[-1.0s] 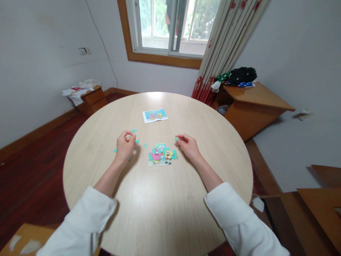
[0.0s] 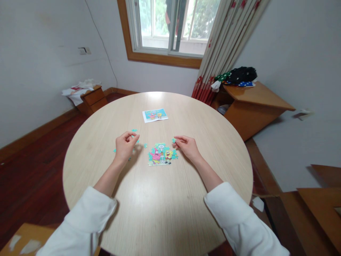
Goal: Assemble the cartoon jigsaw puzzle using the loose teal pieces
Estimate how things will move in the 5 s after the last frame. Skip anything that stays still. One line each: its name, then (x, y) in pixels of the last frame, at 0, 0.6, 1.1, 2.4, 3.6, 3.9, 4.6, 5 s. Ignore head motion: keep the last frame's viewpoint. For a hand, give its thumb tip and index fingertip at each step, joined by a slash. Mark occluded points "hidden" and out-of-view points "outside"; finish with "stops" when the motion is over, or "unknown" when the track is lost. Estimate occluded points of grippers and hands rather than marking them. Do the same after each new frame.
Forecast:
left hand: (139, 136)/(137, 138) (136, 135)/(134, 137) (132, 133)/(130, 135) (135, 135)/(133, 137) stops

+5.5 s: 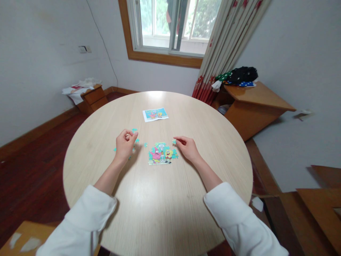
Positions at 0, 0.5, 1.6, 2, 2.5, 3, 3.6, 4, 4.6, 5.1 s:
teal jigsaw piece: (174, 142) (174, 143) (174, 142) (174, 143) (173, 142) (167, 144) (161, 148) (160, 148) (152, 142) (152, 142)
left hand: (138, 134)/(133, 137) (137, 134)/(135, 135) (137, 134)/(135, 135) (137, 134)/(134, 135) (139, 134)/(138, 136) (155, 146)/(156, 146) (158, 150)/(160, 150) (158, 149)/(159, 151) (147, 143)/(149, 144) (147, 143)/(148, 144)
right hand: (176, 141)/(172, 138) (175, 142)/(172, 139) (175, 142)/(171, 140) (175, 143)/(171, 140) (172, 143)/(171, 139) (166, 146)/(165, 143) (162, 149)/(161, 147) (161, 149)/(161, 146) (166, 145)/(166, 143) (166, 145)/(166, 143)

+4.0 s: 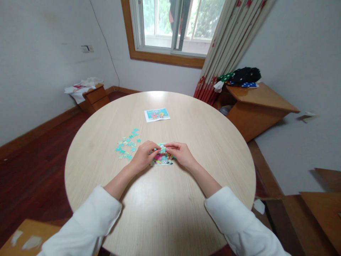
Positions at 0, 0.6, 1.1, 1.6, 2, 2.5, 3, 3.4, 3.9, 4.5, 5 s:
teal jigsaw piece: (163, 149) (154, 143) (154, 143) (153, 143) (159, 149) (162, 150) (163, 149) (174, 143) stops
left hand: (160, 150)/(161, 152) (149, 144)/(151, 145) (149, 144)/(150, 145) (149, 143)/(150, 145) (155, 148)/(156, 150) (157, 150)/(159, 151) (156, 148)/(158, 151) (155, 146)/(156, 149) (154, 145)/(154, 148) stops
right hand: (164, 150)/(163, 147) (168, 146)/(168, 144) (169, 146)/(168, 144) (169, 146)/(168, 144) (162, 153)/(161, 144) (162, 153)/(160, 148) (164, 152)/(162, 148) (174, 145)/(172, 141) stops

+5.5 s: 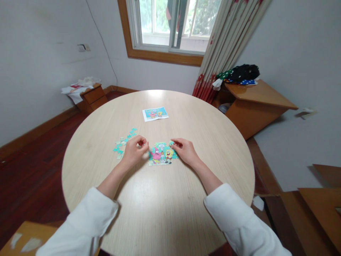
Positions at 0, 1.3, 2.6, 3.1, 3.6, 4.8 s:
left hand: (146, 143)/(145, 146) (142, 140)/(139, 145) (143, 138)/(138, 142) (148, 141)/(147, 144) (147, 140)/(147, 142) (145, 139)/(147, 139)

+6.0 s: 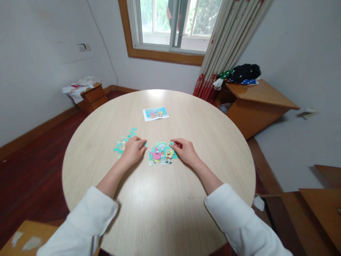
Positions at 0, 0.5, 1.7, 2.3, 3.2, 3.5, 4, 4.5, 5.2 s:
teal jigsaw piece: (172, 144) (171, 143) (173, 142) (173, 142) (175, 140) (179, 139) (179, 142) stops
left hand: (146, 146)/(146, 143) (144, 146)/(145, 143) (144, 146)/(145, 143) (144, 146)/(145, 144) (144, 143)/(144, 143) (134, 135)/(136, 136) (118, 130)/(119, 133) unknown
right hand: (172, 145)/(169, 142) (171, 146)/(169, 142) (173, 144)/(171, 140) (172, 145)/(172, 142) (175, 143)/(173, 139) (180, 141)/(177, 138) (180, 142)/(177, 141) (179, 142)/(177, 143) (178, 142)/(179, 140)

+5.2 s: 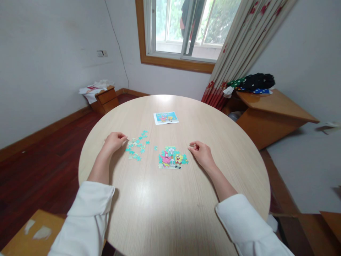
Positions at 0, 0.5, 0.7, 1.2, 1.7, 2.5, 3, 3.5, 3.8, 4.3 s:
teal jigsaw piece: hidden hidden (130, 143) (131, 143) (140, 138) (171, 156) (173, 158) (184, 161) stops
left hand: (127, 138)/(126, 140) (130, 143)/(128, 143) (131, 143)/(128, 144) (133, 144)/(128, 144) (142, 138)/(136, 138) (172, 159)/(170, 159) (173, 160)/(169, 159) (170, 158)/(169, 154) (171, 166)/(173, 152) (170, 168)/(173, 153)
right hand: (189, 148)/(189, 146) (188, 147)/(189, 146) (189, 147)/(189, 146) (190, 147)/(189, 147) (192, 145)/(189, 145) (172, 158)/(167, 156) (174, 160)/(174, 161) (184, 161)/(186, 162) (184, 163)/(185, 165) (184, 164)/(184, 166)

